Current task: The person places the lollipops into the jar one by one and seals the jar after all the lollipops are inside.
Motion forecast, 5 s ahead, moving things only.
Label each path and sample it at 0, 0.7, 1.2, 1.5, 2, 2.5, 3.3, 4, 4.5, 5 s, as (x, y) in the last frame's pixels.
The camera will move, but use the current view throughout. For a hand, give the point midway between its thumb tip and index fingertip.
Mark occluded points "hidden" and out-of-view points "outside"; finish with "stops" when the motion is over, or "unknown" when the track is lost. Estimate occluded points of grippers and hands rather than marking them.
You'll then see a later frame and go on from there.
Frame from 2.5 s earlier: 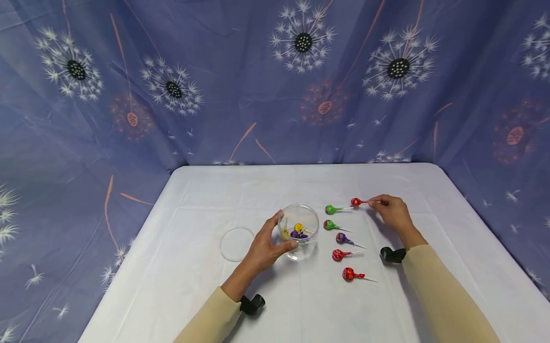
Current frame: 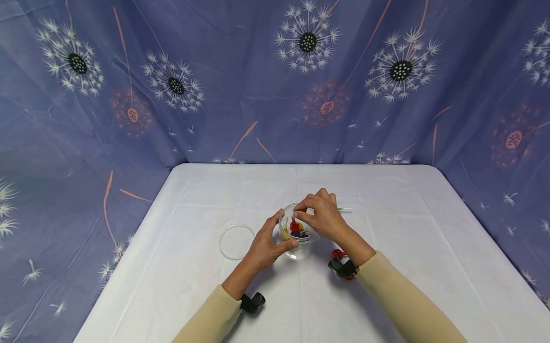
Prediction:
red lollipop: (350, 276) (350, 276) (350, 276) (350, 276) (350, 276) (351, 274) (350, 273) (341, 236) (321, 215) (304, 216)
right hand: (300, 214) (331, 213) (356, 233) (361, 257) (367, 278) (370, 280) (371, 273) (359, 232) (338, 209) (316, 209)

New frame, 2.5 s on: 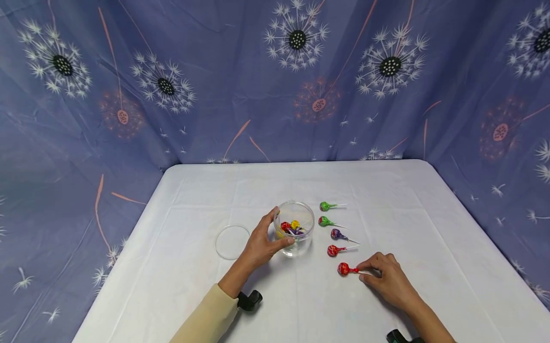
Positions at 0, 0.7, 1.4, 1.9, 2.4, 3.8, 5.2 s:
red lollipop: (345, 270) (344, 268) (334, 232) (314, 212) (297, 214) (295, 226) (295, 226)
right hand: (364, 275) (365, 268) (353, 228) (331, 206) (309, 206) (326, 211) (356, 250)

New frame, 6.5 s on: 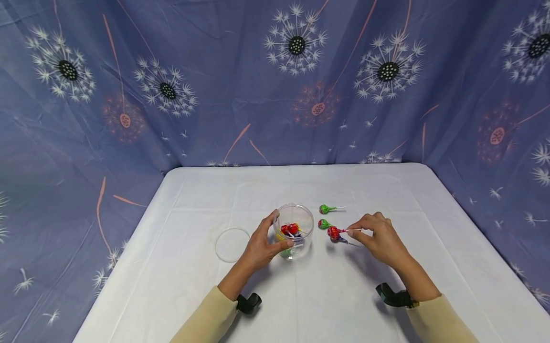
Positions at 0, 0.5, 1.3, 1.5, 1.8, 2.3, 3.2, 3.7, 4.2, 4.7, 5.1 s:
red lollipop: (335, 232) (322, 212) (294, 225) (291, 228) stops
right hand: (353, 234) (340, 214) (305, 220) (300, 224) (295, 230) (307, 218) (356, 228) (356, 238) stops

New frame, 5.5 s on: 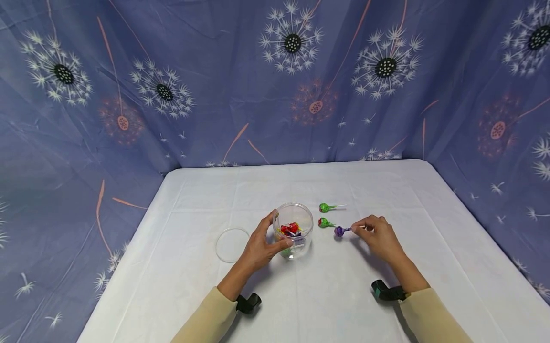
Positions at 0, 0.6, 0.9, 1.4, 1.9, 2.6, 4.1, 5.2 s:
purple lollipop: (340, 231) (327, 214) (313, 212) (300, 220) (299, 226) (295, 234) stops
right hand: (359, 229) (344, 208) (328, 204) (305, 213) (300, 220) (328, 204) (337, 226) (342, 217)

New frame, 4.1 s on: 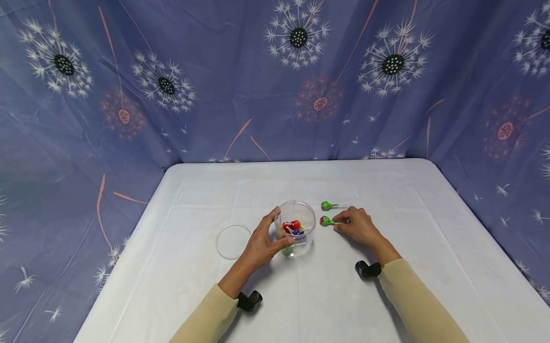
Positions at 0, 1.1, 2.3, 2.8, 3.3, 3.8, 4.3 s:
green lollipop with red patch: (327, 221) (330, 216) (308, 210) (301, 217) (303, 223) stops
right hand: (340, 225) (345, 216) (318, 204) (307, 212) (304, 212) (322, 197) (346, 191)

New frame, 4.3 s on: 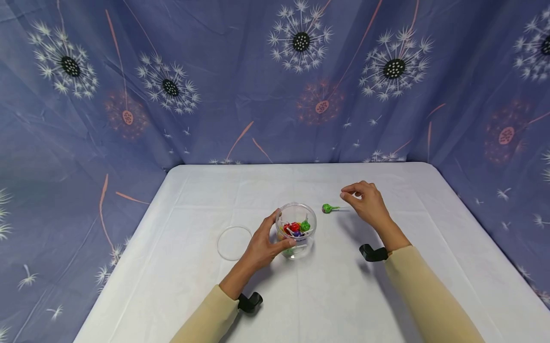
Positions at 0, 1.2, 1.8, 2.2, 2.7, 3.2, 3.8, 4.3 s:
green lollipop: (328, 209) (328, 208) (332, 208) (324, 196) (308, 199) (298, 216) (302, 230) (302, 229)
right hand: (347, 193) (347, 211) (350, 207) (343, 197) (327, 196) (311, 209) (306, 220) (311, 207)

